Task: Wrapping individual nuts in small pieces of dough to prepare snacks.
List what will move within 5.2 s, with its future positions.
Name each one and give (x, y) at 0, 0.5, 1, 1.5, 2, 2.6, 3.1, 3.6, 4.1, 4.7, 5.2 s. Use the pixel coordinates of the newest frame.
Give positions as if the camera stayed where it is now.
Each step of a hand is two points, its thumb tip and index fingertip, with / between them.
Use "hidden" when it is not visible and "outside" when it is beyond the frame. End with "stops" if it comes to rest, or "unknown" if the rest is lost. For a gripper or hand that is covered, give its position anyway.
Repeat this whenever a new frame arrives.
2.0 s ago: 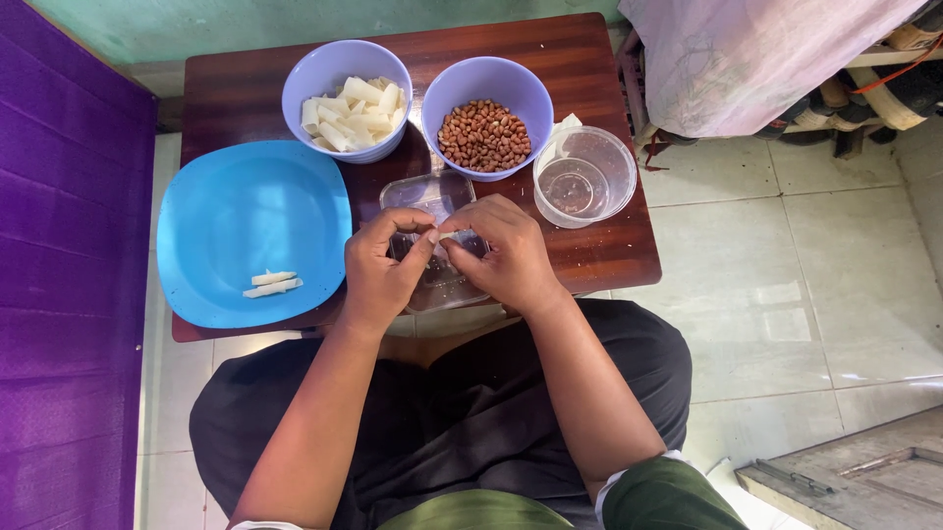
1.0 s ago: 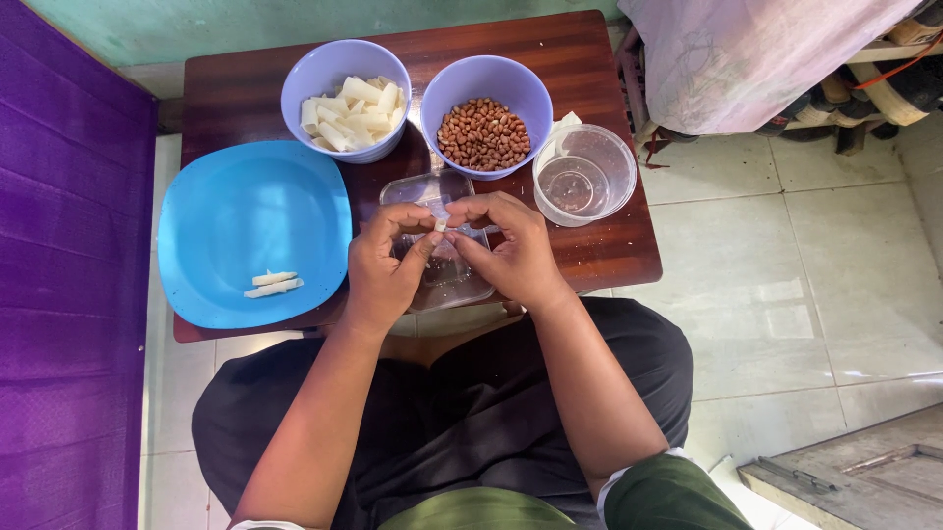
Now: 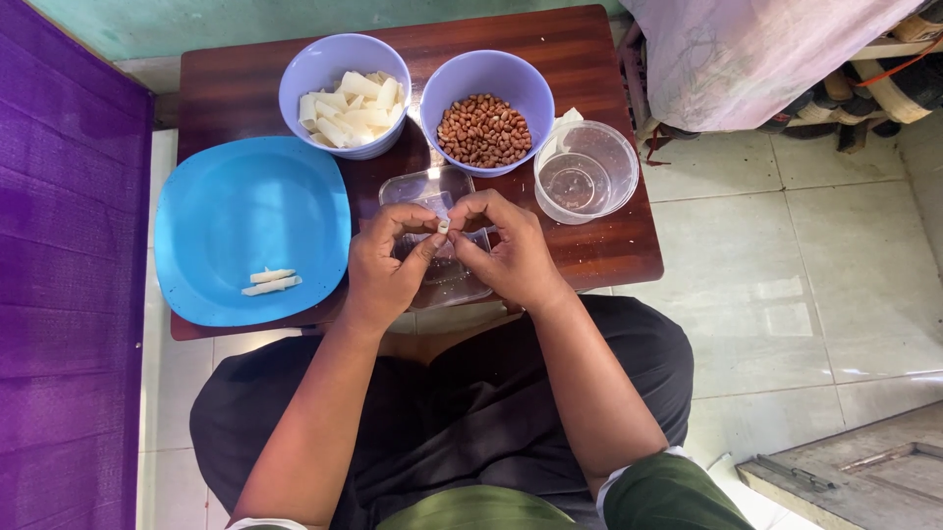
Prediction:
small rolled dough wrapper with nut filling: (443, 227) (442, 227) (439, 227) (437, 233) (378, 261) (225, 244) (228, 257) (231, 267) stops
left hand: (442, 235)/(432, 219) (443, 236)/(437, 218) (434, 233)/(427, 209) (438, 236)/(435, 219) (346, 259)/(348, 236) (173, 274)/(165, 227) (185, 273)/(190, 230) (184, 277)/(197, 241) (181, 282)/(208, 259) (208, 309)/(215, 261) (284, 315)/(269, 247)
right hand: (448, 235)/(450, 223) (446, 235)/(451, 220) (448, 234)/(448, 209) (449, 235)/(448, 223) (389, 265)/(388, 249) (223, 246)/(207, 244) (227, 258)/(213, 260) (224, 266)/(210, 271) (219, 272)/(206, 268) (204, 304)/(196, 261) (275, 308)/(258, 254)

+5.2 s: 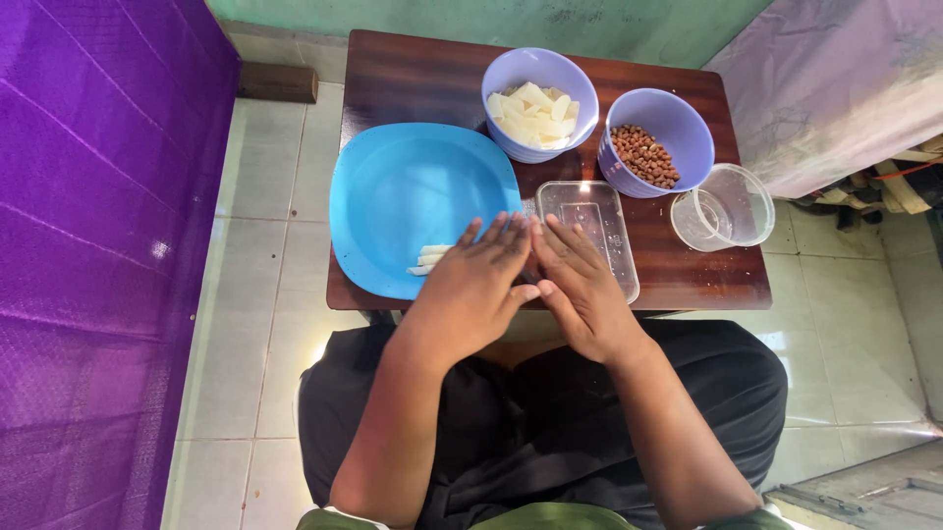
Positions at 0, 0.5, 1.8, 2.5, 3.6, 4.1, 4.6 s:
thin white dough sheet: hidden hidden hidden hidden (578, 102) (617, 226) (623, 233)
left hand: (534, 291)/(528, 225) (611, 323)/(602, 243) (634, 316)/(650, 266) (521, 159)/(530, 93) (554, 173)/(524, 80) (631, 245)/(639, 203) (626, 241)/(622, 235)
right hand: (539, 282)/(527, 230) (621, 289)/(609, 241) (662, 292)/(670, 257) (557, 161)/(545, 115) (575, 127)/(580, 110) (619, 238)/(630, 219) (626, 244)/(632, 240)

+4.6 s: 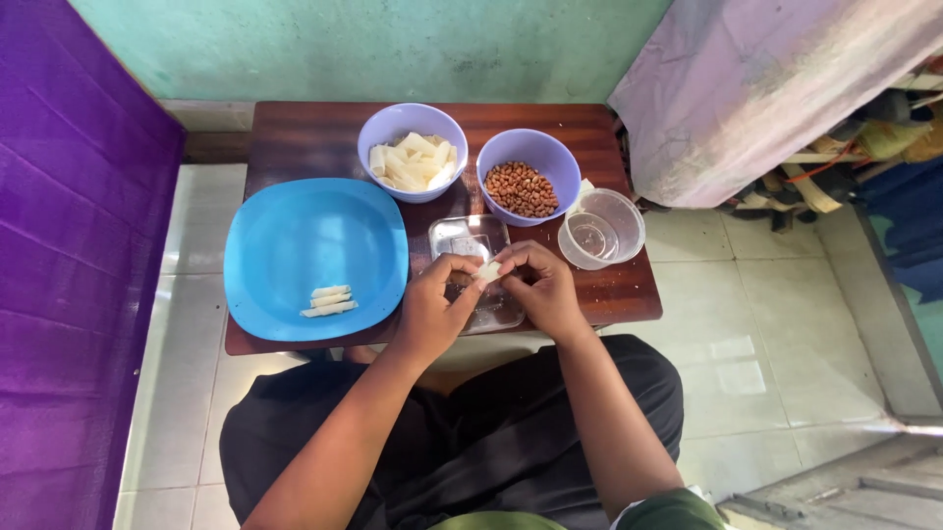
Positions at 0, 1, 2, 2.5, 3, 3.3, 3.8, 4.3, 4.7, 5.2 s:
thin white dough sheet: (488, 272) (486, 280) (487, 286) (490, 289) (498, 300) stops

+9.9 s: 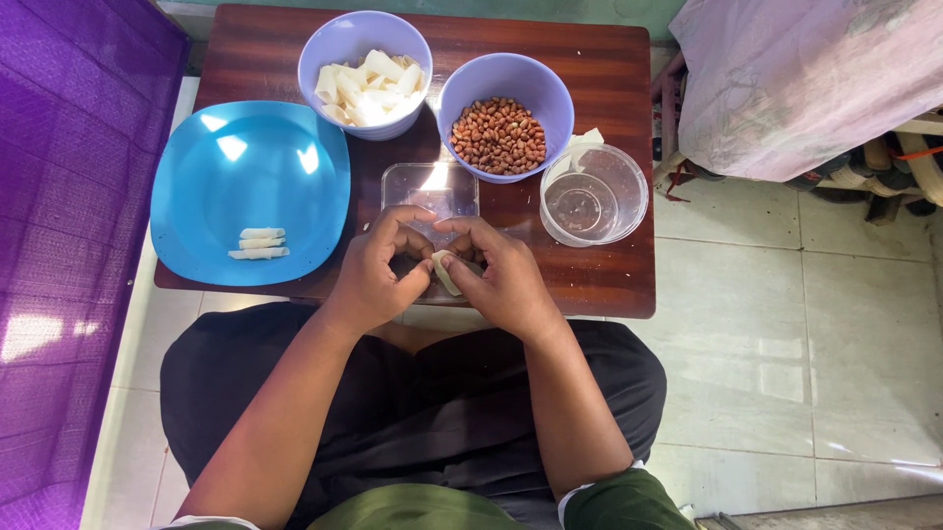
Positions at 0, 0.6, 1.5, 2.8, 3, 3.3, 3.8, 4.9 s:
left hand: (424, 269)/(431, 221) (424, 268)/(433, 219) (424, 267)/(431, 222) (423, 267)/(429, 224) (423, 268)/(432, 221) (423, 268)/(432, 221) (423, 266)/(430, 225) (445, 276)/(440, 220)
right hand: (446, 263)/(435, 230) (446, 262)/(437, 230) (444, 262)/(435, 232) (446, 263)/(435, 232) (446, 263)/(435, 232) (445, 263)/(436, 232) (445, 263)/(436, 231) (463, 247)/(457, 207)

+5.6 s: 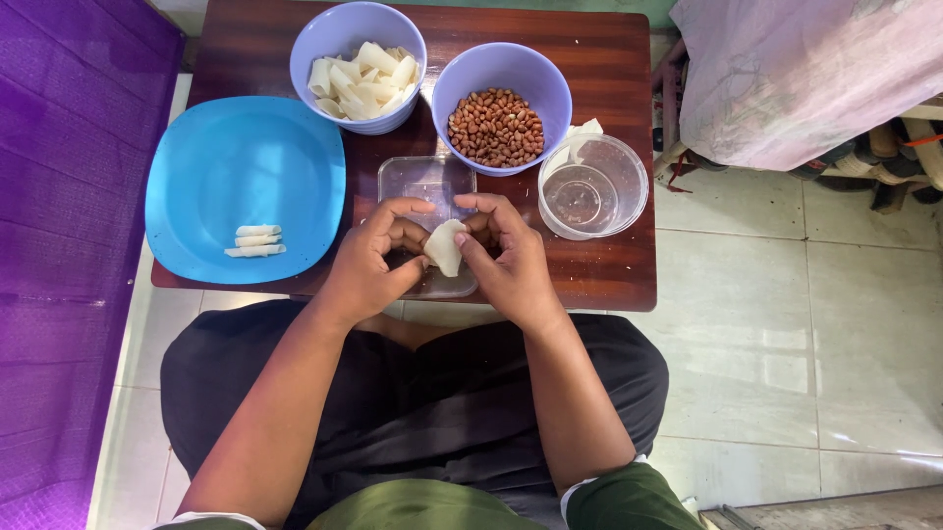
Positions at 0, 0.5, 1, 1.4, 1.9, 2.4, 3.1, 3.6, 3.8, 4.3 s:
thin white dough sheet: (445, 246) (437, 244) (436, 246) (436, 249) (434, 252) (435, 253) (434, 262) stops
right hand: (461, 238)/(456, 201) (463, 239)/(458, 210) (462, 240)/(455, 211) (457, 242)/(449, 211) (458, 246)/(453, 215) (458, 248)/(451, 214) (440, 264)/(438, 221) (442, 264)/(438, 221) stops

